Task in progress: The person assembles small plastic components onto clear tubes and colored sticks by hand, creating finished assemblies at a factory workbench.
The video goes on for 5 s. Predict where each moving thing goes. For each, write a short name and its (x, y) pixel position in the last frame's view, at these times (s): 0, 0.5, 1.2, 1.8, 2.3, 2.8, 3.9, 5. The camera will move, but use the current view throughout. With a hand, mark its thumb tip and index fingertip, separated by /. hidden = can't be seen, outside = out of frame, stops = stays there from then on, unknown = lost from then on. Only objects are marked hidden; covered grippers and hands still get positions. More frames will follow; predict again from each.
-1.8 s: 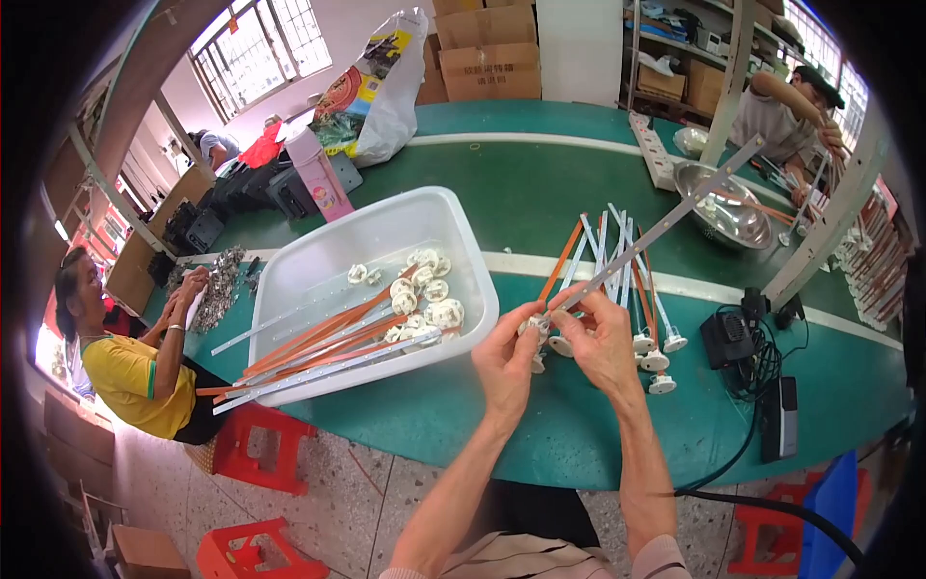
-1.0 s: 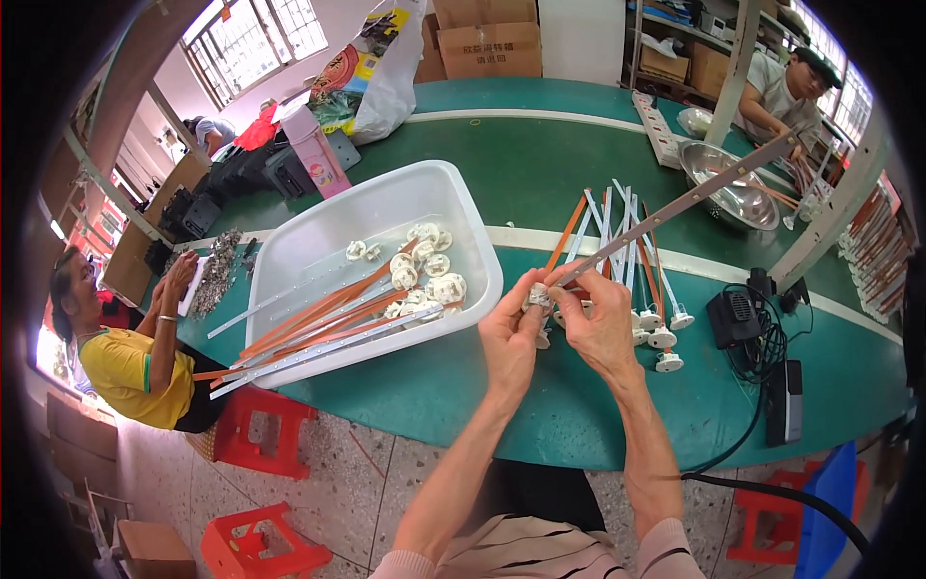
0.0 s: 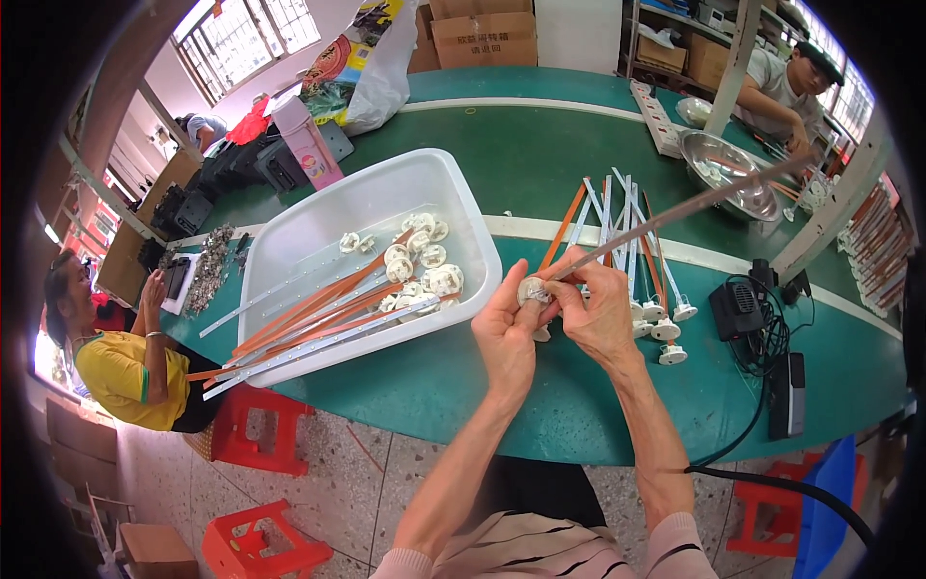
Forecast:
LED strip with white round cap: (671, 216) (665, 250) (687, 272) (685, 268) (680, 259) (677, 230) (654, 207) hidden
right hand: (555, 286)/(552, 278) (552, 289)/(551, 284) (555, 286)/(555, 286) (549, 291)/(553, 290) (549, 288)/(553, 290) (551, 289)/(547, 282) (555, 283)/(554, 281) (391, 247)/(389, 239)

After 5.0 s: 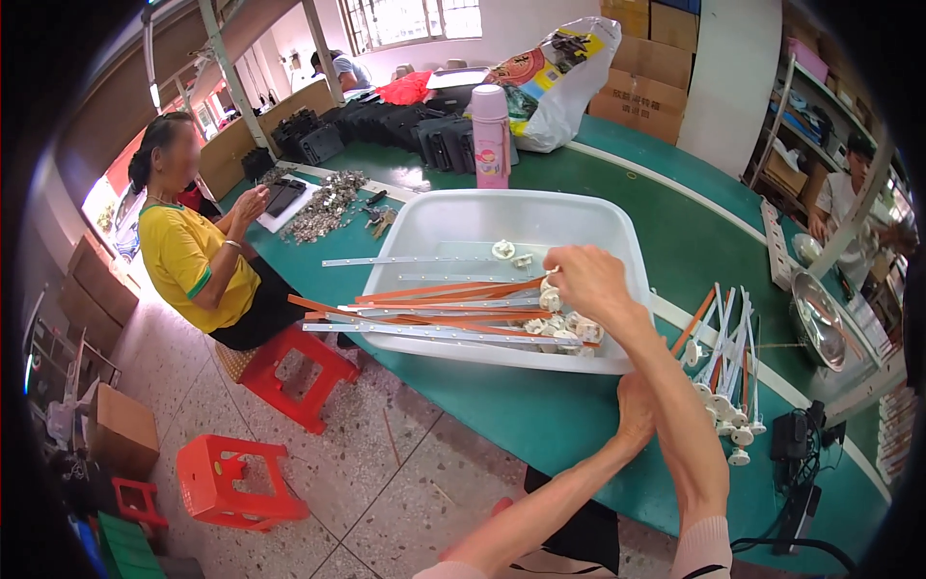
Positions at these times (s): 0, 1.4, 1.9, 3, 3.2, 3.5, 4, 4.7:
LED strip with white round cap: (408, 259) (822, 302) (808, 326) (814, 366) (809, 359) (812, 340) (814, 341) (808, 326)
left hand: (676, 369)/(665, 346) (668, 370)/(666, 334) (674, 382)/(673, 346) (684, 390)/(686, 354) (682, 388)/(688, 355) (679, 386)/(686, 357) (676, 363)/(692, 356) (680, 375)/(686, 356)
right hand: (562, 277)/(559, 268) (719, 326)/(710, 324) (714, 348)/(710, 343) (718, 360)/(720, 344) (719, 362)/(723, 341) (718, 362)/(723, 340) (716, 362)/(714, 347) (707, 361)/(704, 347)

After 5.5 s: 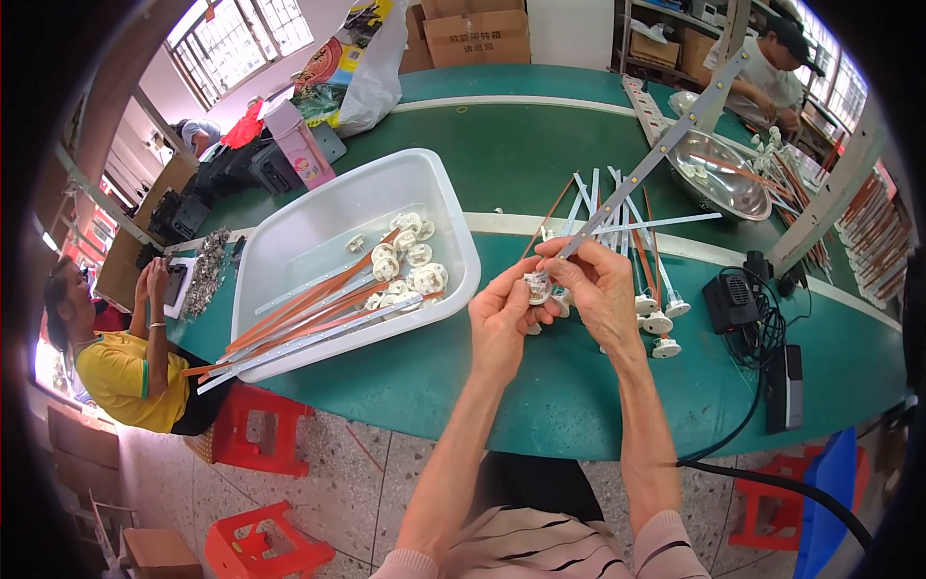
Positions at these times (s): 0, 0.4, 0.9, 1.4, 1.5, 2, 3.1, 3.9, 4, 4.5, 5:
LED strip with white round cap: (655, 155) (656, 155) (650, 150) (656, 157) (660, 161) (650, 151) (646, 156) (641, 157) (624, 145) (608, 227) hidden
left hand: (527, 280)/(540, 259) (532, 283)/(543, 260) (535, 289)/(551, 254) (536, 289)/(548, 261) (534, 287)/(544, 259) (523, 288)/(520, 254) (522, 288)/(516, 253) (529, 294)/(515, 250) (531, 291)/(509, 249) (556, 279)/(527, 246) (557, 280)/(526, 254)
right hand: (550, 263)/(543, 251) (549, 265)/(541, 254) (548, 269)/(547, 262) (544, 274)/(546, 266) (542, 274)/(544, 266) (532, 277)/(529, 269) (542, 273)/(537, 258) (551, 269)/(551, 257) (571, 257)/(571, 234) (628, 253)/(636, 255) (385, 248)/(381, 246)

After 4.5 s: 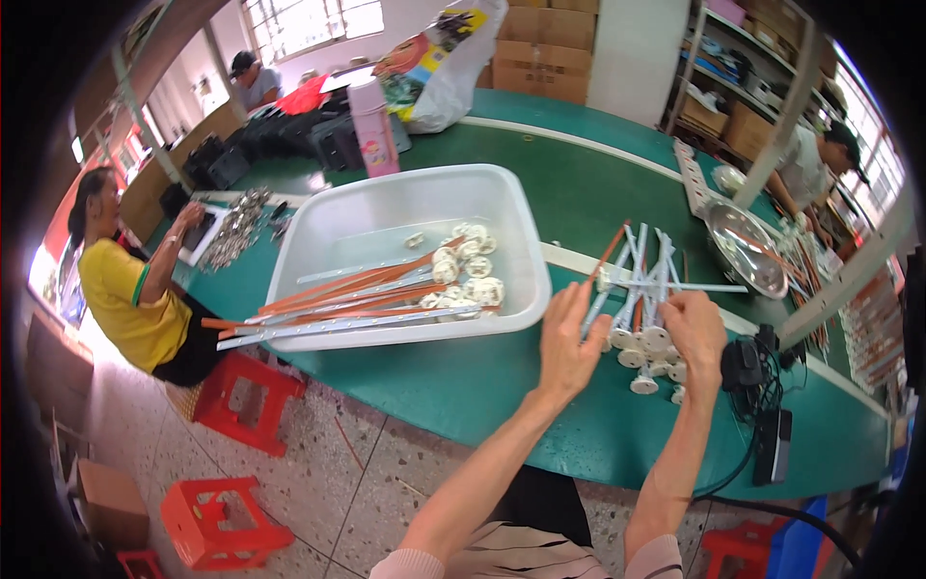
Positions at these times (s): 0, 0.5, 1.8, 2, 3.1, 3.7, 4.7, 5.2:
orange-backed LED strip with white cap: hidden (360, 282) (663, 172) (694, 190) (717, 258) (701, 245) (691, 242) (690, 227)
left hand: (606, 319)/(584, 284) (603, 320)/(580, 290) (577, 310)/(573, 286) (582, 314)/(573, 283) (575, 316)/(576, 290) (578, 310)/(587, 284) (580, 316)/(581, 286) (587, 319)/(584, 286)
right hand: (669, 308)/(673, 311) (450, 253)/(445, 249) (597, 259)/(598, 261) (614, 270)/(615, 270) (621, 294)/(616, 280) (609, 295)/(601, 286) (608, 296)/(599, 290) (608, 301)/(600, 297)

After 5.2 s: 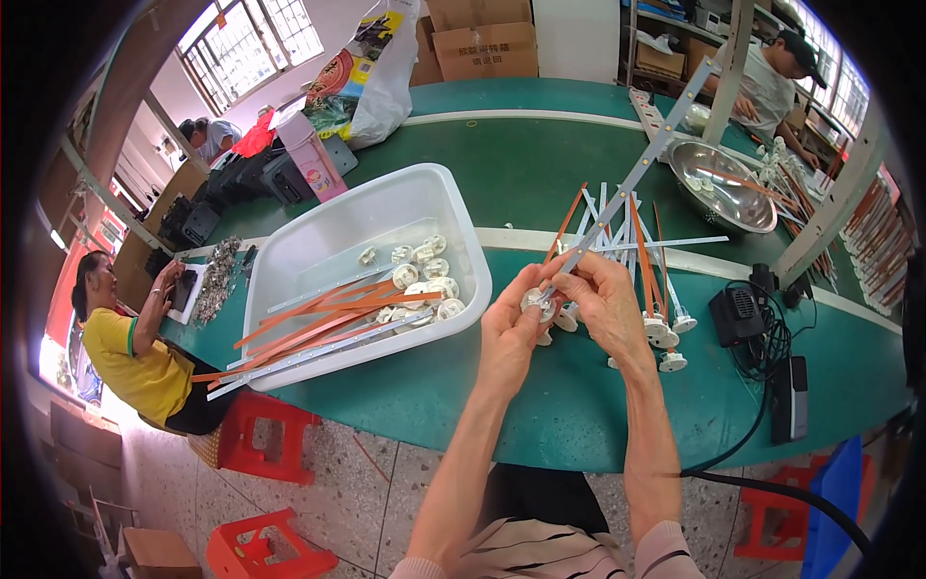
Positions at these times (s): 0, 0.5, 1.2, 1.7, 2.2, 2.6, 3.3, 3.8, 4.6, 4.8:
orange-backed LED strip with white cap: (635, 175) (635, 164) (630, 161) (628, 153) (620, 148) (626, 160) (593, 152) (599, 158) (590, 162) (594, 165)
right hand: (558, 277)/(549, 275) (554, 283)/(546, 279) (557, 282)/(549, 280) (555, 282)/(547, 282) (551, 284)/(545, 284) (549, 290)/(544, 286) (544, 293)/(539, 287) (549, 294)/(544, 289) stops

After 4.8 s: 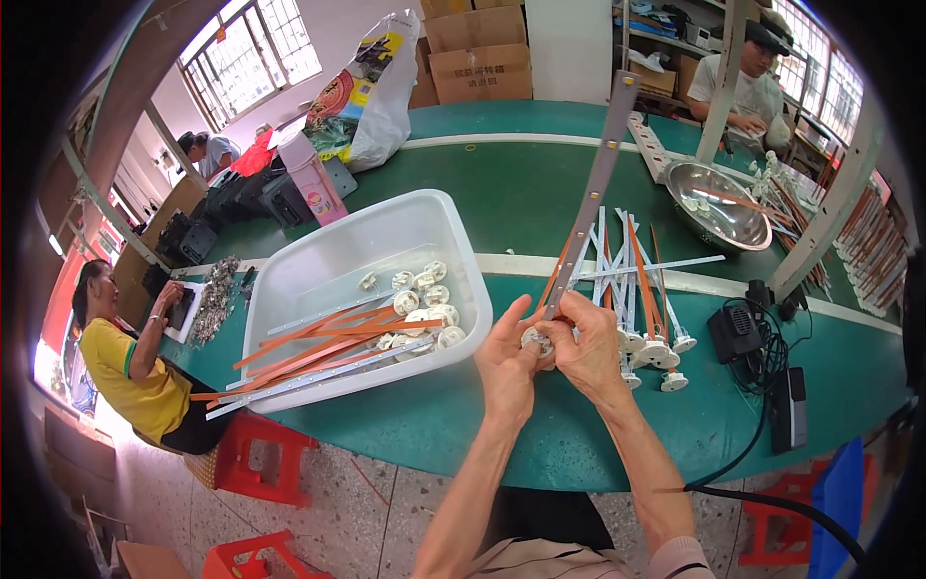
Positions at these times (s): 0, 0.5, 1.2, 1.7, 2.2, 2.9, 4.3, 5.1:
orange-backed LED strip with white cap: (595, 191) (652, 161) (596, 259) hidden hidden hidden hidden hidden
orange strip with white round cap: (557, 272) (557, 272) (557, 272) (551, 267) (557, 267) (525, 257) hidden hidden
left hand: (538, 341)/(525, 299) (543, 327)/(523, 288) (534, 320)/(515, 302) (527, 319)/(514, 300) (520, 317)/(513, 299) (517, 310)/(517, 297) (525, 312)/(523, 304) (529, 315)/(529, 305)
right hand: (548, 321)/(549, 320) (611, 271)/(608, 260) (606, 273)/(609, 258) (585, 289)/(579, 277) (581, 295)/(561, 282) (581, 294)/(562, 293) (418, 234)/(411, 232) (420, 248)/(421, 244)

